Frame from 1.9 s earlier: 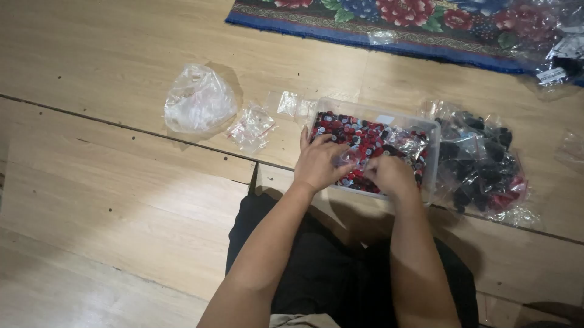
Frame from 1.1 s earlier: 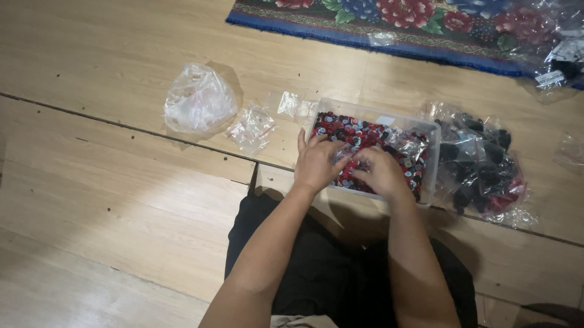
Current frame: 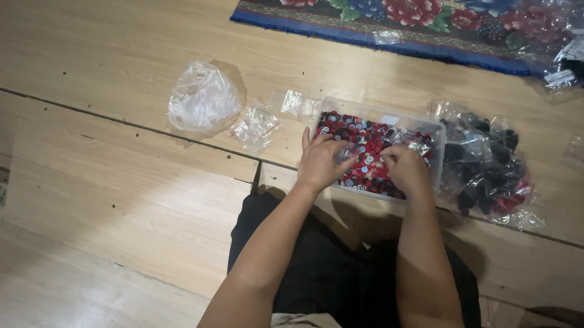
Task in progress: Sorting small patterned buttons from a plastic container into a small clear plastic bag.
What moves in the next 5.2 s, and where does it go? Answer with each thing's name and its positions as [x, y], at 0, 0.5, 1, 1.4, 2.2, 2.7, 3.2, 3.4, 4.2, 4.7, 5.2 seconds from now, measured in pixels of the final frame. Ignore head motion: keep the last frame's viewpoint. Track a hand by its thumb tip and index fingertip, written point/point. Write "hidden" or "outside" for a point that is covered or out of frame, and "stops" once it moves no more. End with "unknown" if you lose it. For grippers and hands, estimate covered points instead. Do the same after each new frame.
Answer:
right hand: [388, 161]/[382, 156] [383, 163]/[380, 152] [367, 166]/[361, 160] [370, 154]/[368, 150] [379, 169]/[376, 165] [371, 155]/[367, 150] [373, 172]/[371, 168] [378, 161]/[374, 155] [376, 161]/[373, 159] [371, 190]/[369, 181] [392, 165]/[386, 159]

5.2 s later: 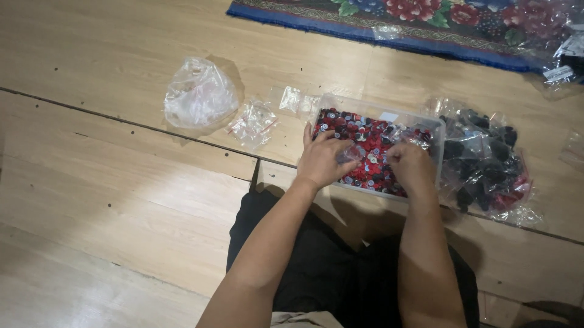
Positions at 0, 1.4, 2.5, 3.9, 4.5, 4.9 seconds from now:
right hand: [393, 163]/[387, 156] [377, 175]/[376, 169] [374, 147]/[371, 147] [367, 174]/[365, 169] [385, 158]/[381, 153] [371, 168]/[370, 160]

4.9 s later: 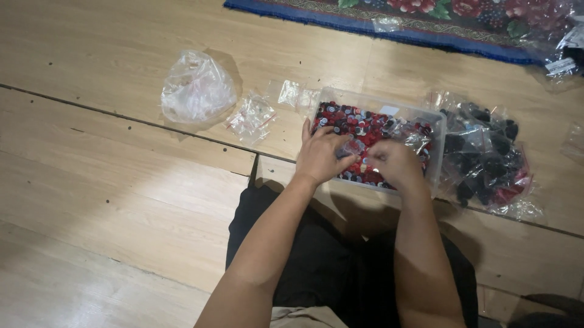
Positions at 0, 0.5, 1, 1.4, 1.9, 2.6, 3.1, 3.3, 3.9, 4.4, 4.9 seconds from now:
right hand: [370, 163]/[368, 155] [375, 155]/[374, 152] [377, 170]/[376, 163] [378, 167]/[377, 165] [357, 178]/[357, 175] [363, 168]/[360, 162] [363, 167]/[362, 162] [366, 165]/[361, 162] [375, 147]/[374, 148] [371, 141]/[365, 136] [373, 155]/[370, 150]

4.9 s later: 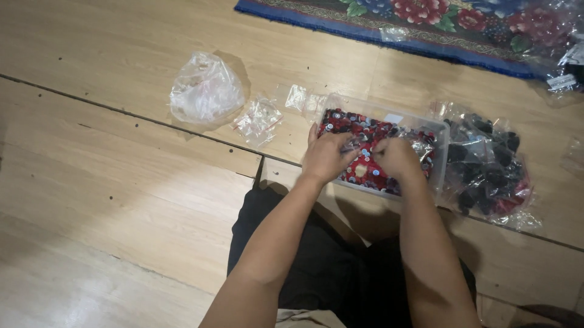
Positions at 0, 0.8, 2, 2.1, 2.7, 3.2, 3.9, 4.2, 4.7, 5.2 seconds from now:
small clear zip bag with buttons: [352, 146] [352, 140] [352, 139] [353, 138] [350, 138] [346, 137] [357, 144] [356, 144] [333, 125] [340, 129]
left hand: [355, 154]/[350, 138] [356, 150]/[350, 133] [356, 149]/[349, 132] [357, 148]/[349, 131] [356, 149]/[348, 130] [355, 142]/[345, 127] [361, 155]/[355, 136] [362, 156]/[355, 136] [340, 129]/[329, 116] [351, 136]/[338, 122]
right hand: [378, 159]/[375, 153] [376, 144]/[371, 142] [371, 127]/[365, 124] [363, 139]/[359, 133] [366, 139]/[363, 132] [361, 143]/[357, 141] [387, 146]/[384, 142] [374, 139]/[363, 137] [334, 175]/[332, 153] [397, 175]/[394, 155]

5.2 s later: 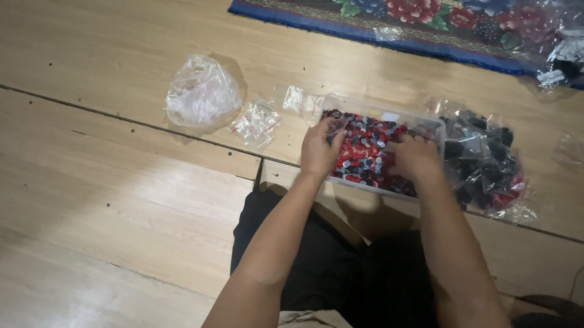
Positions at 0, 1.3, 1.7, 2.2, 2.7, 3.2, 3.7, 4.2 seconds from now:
small clear zip bag with buttons: [336, 128] [346, 137] [347, 138] [345, 136] [350, 138] stops
left hand: [346, 135]/[334, 121] [353, 145]/[343, 129] [352, 146]/[345, 129] [354, 138]/[345, 126] [356, 148]/[347, 129] stops
right hand: [391, 173]/[389, 153] [365, 152]/[360, 149] [367, 133]/[361, 126] [362, 159]/[362, 153] [367, 133]/[362, 127] [373, 143]/[369, 141] [363, 134]/[361, 126] [372, 146]/[368, 140]

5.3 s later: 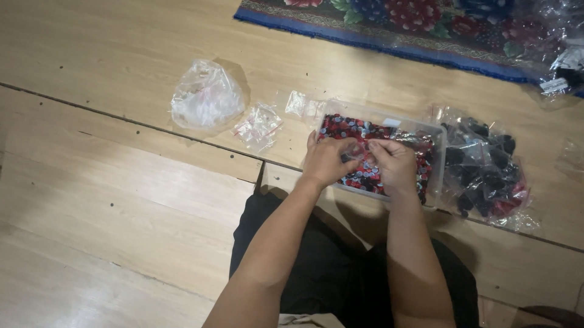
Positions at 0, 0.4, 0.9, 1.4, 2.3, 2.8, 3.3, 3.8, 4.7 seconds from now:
small clear zip bag with buttons: [356, 152] [356, 153] [354, 156] [358, 163] [359, 160] [458, 135] hidden hidden hidden
small empty clear zip bag: hidden hidden hidden hidden hidden hidden hidden [258, 117] [361, 146]
left hand: [355, 165]/[354, 144] [356, 165]/[354, 143] [357, 166]/[352, 143] [350, 154]/[351, 154] [352, 154]/[354, 156] [360, 160]/[351, 138] [291, 119]/[290, 112] [266, 127]/[263, 130] [356, 153]/[355, 153]
right hand: [373, 144]/[371, 141] [378, 142]/[369, 139] [363, 157]/[361, 149] [372, 162]/[371, 160] [367, 160]/[363, 156] [478, 140]/[472, 141] [405, 158]/[407, 150] [370, 175]/[366, 167] [371, 170]/[381, 149]

